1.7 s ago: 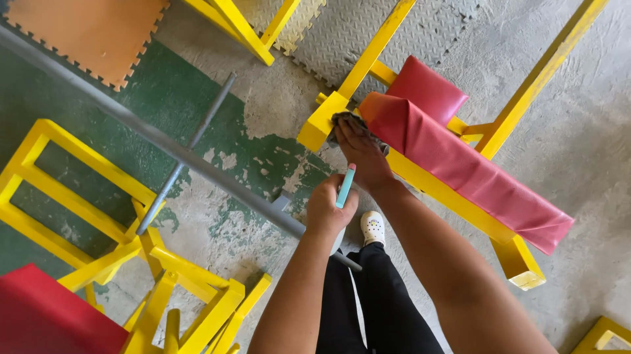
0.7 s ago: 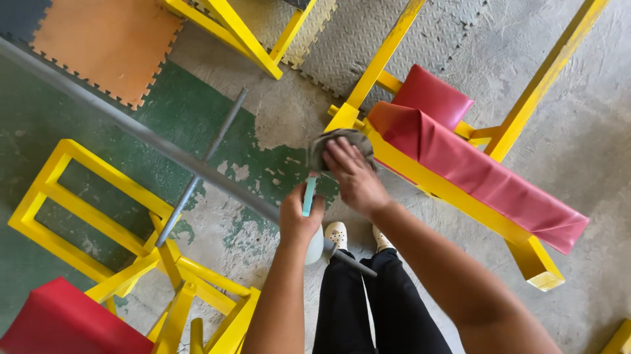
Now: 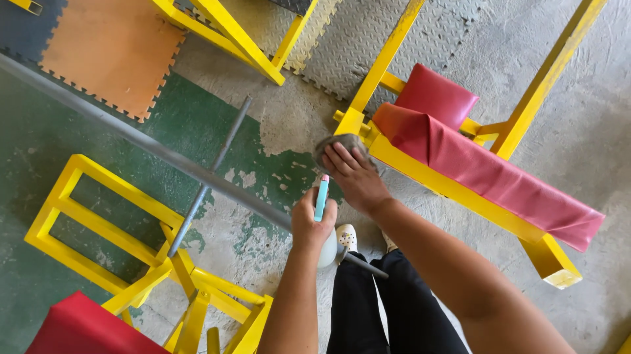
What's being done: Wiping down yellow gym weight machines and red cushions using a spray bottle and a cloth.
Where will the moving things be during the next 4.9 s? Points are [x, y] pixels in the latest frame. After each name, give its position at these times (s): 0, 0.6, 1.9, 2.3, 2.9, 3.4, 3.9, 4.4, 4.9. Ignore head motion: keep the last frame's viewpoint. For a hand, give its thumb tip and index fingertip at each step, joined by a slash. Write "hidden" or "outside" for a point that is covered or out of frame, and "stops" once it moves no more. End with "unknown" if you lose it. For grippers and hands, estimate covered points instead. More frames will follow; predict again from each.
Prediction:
white spray bottle with teal trigger head: [319, 216] [307, 168] [301, 183] [359, 214] [380, 214] [386, 210] [416, 204] [413, 214] [439, 222]
gray-green cleaning cloth: [340, 153] [330, 133] [335, 142] [425, 146] [411, 127] [407, 123] [491, 179] [448, 140] [548, 201]
left hand: [329, 199]/[327, 197] [318, 159]/[316, 149] [316, 173]/[315, 167] [382, 202]/[381, 182] [398, 203]/[392, 195] [404, 199]/[397, 187] [437, 194]/[430, 182] [436, 205]/[432, 189] [462, 216]/[459, 205]
right hand: [344, 184]/[324, 158] [332, 131]/[338, 124] [341, 164]/[328, 143] [429, 181]/[430, 141] [411, 162]/[409, 123] [390, 151]/[403, 109] [478, 212]/[482, 182] [435, 159]/[455, 124] [511, 213]/[549, 190]

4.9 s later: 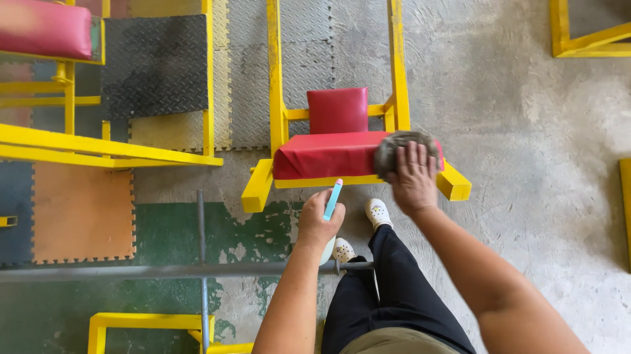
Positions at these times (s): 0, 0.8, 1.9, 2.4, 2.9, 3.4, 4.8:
white spray bottle with teal trigger head: [328, 215] [381, 191] [411, 181] [410, 173] [408, 160] [434, 166] [520, 167]
gray-green cleaning cloth: [405, 154] [457, 153] [409, 143] [411, 144] [415, 142] [423, 140] [429, 146]
left hand: [338, 204]/[337, 196] [393, 179]/[389, 170] [423, 167]/[415, 165] [423, 160]/[415, 160] [418, 151]/[411, 149] [440, 153]/[431, 155] [509, 152]/[493, 151]
right hand: [390, 175]/[400, 147] [467, 145]/[453, 144] [413, 145]/[402, 141] [419, 142]/[408, 136] [420, 141]/[405, 139] [426, 134]/[415, 140] [452, 154]/[428, 148]

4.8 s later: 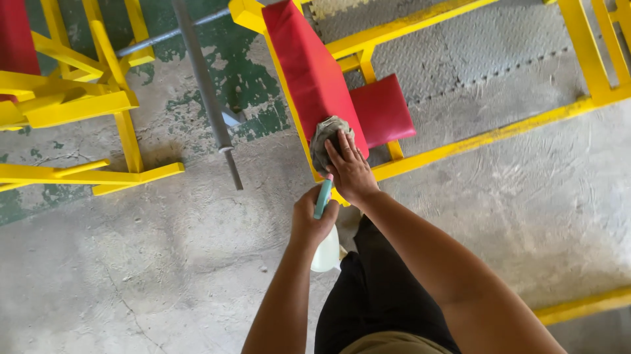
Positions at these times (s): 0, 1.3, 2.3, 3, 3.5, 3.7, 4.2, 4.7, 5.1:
white spray bottle with teal trigger head: [320, 216] [343, 156] [380, 182] [382, 177] [384, 183] [384, 185] [382, 183] [386, 173] [390, 163]
gray-green cleaning cloth: [330, 144] [343, 120] [360, 147] [366, 147] [361, 140] [355, 137] [325, 70] [329, 83] [345, 110]
left hand: [332, 200]/[332, 191] [348, 123]/[338, 129] [382, 166]/[372, 161] [383, 162]/[375, 158] [384, 167]/[376, 166] [383, 167]/[371, 160] [376, 162]/[365, 155] [376, 154]/[369, 153] [381, 146]/[369, 141]
right hand: [329, 170]/[327, 143] [345, 137]/[342, 114] [364, 160]/[357, 146] [366, 162]/[363, 146] [362, 146]/[360, 137] [359, 151]/[354, 134] [325, 83]/[321, 62] [329, 98]/[324, 75] [346, 124]/[341, 105]

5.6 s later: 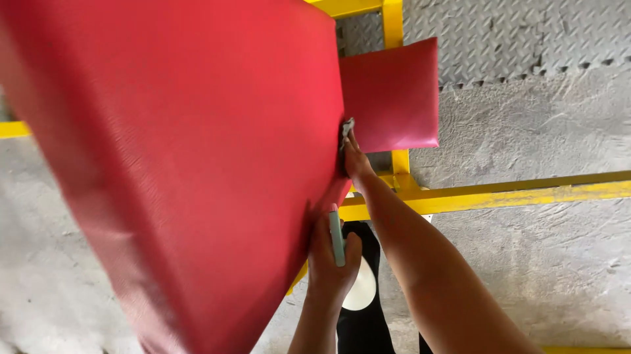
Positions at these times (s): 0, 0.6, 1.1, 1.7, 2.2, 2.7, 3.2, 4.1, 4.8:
white spray bottle with teal trigger head: [344, 265] outside outside outside outside [326, 260] [382, 240] [336, 182] [409, 291]
gray-green cleaning cloth: [347, 136] [259, 103] [243, 204] [231, 176] [185, 18] [334, 174] [359, 165] [237, 31] [425, 188]
left hand: [350, 237]/[337, 212] [343, 316]/[303, 260] outside/[104, 341] [79, 201]/[84, 167] [134, 147]/[162, 88] [329, 212]/[278, 172] [386, 213]/[338, 190] [348, 166]/[320, 178] [420, 280]/[356, 254]
right hand: [347, 140]/[349, 130] [240, 131]/[253, 80] [231, 256]/[234, 196] [221, 221]/[219, 163] [159, 85]/[161, 3] [348, 175]/[323, 164] [382, 162]/[359, 155] [238, 8]/outside [436, 191]/[418, 161]

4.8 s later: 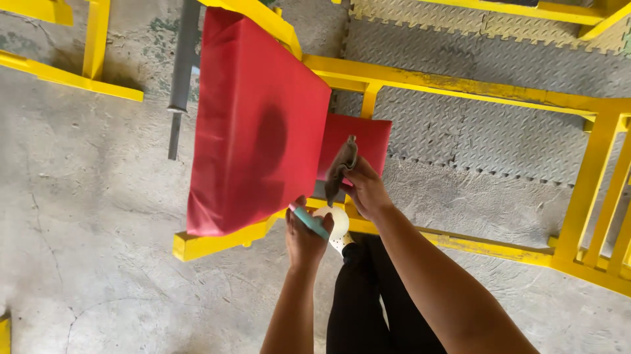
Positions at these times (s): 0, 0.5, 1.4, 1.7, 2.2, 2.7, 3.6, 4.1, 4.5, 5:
white spray bottle with teal trigger head: [323, 223] [304, 225] [316, 156] [297, 128] [292, 129] [297, 133] [353, 94] [357, 113] [357, 115] [370, 118]
gray-green cleaning cloth: [341, 169] [303, 170] [235, 46] [236, 38] [231, 66] [271, 22] [300, 46] [325, 72] [277, 65] [321, 59]
left hand: [330, 218]/[303, 199] [310, 213]/[278, 194] [313, 142]/[279, 137] [294, 114]/[260, 115] [291, 114]/[256, 110] [297, 118]/[266, 113] [347, 68]/[327, 78] [351, 88]/[330, 96] [353, 88]/[328, 97] [367, 93]/[345, 100]
right hand: [345, 171]/[341, 157] [309, 170]/[308, 166] [243, 78]/[223, 58] [247, 79]/[223, 49] [260, 95]/[235, 79] [278, 44]/[276, 9] [302, 52]/[301, 44] [324, 87]/[319, 80] [270, 54]/[274, 50] [320, 79]/[314, 77]

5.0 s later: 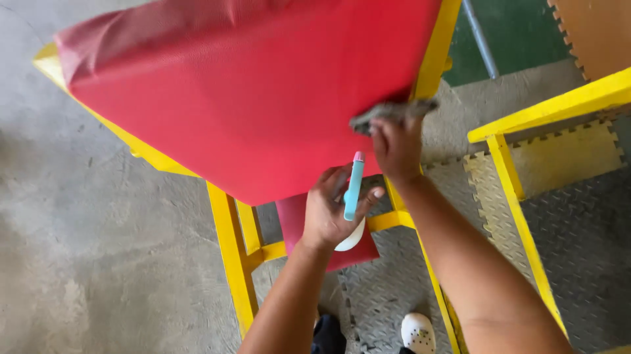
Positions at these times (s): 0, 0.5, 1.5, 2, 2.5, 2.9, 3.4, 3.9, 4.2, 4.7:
white spray bottle with teal trigger head: [350, 214] [369, 222] [335, 234] [332, 238] [325, 238] [321, 242] [299, 232] [264, 215] [241, 216] [282, 185]
gray-green cleaning cloth: [392, 115] [398, 58] [357, 109] [352, 151] [337, 156] [326, 159] [287, 164] [286, 65] [210, 115] [347, 32]
left hand: [381, 192]/[356, 169] [395, 200]/[372, 178] [351, 212]/[334, 198] [349, 219]/[334, 212] [342, 218]/[325, 203] [337, 223]/[321, 211] [314, 209]/[299, 194] [271, 186]/[258, 171] [249, 185]/[230, 163] [300, 139]/[277, 148]
right hand: [368, 127]/[367, 118] [383, 79]/[390, 69] [339, 138]/[336, 126] [340, 174]/[336, 160] unknown

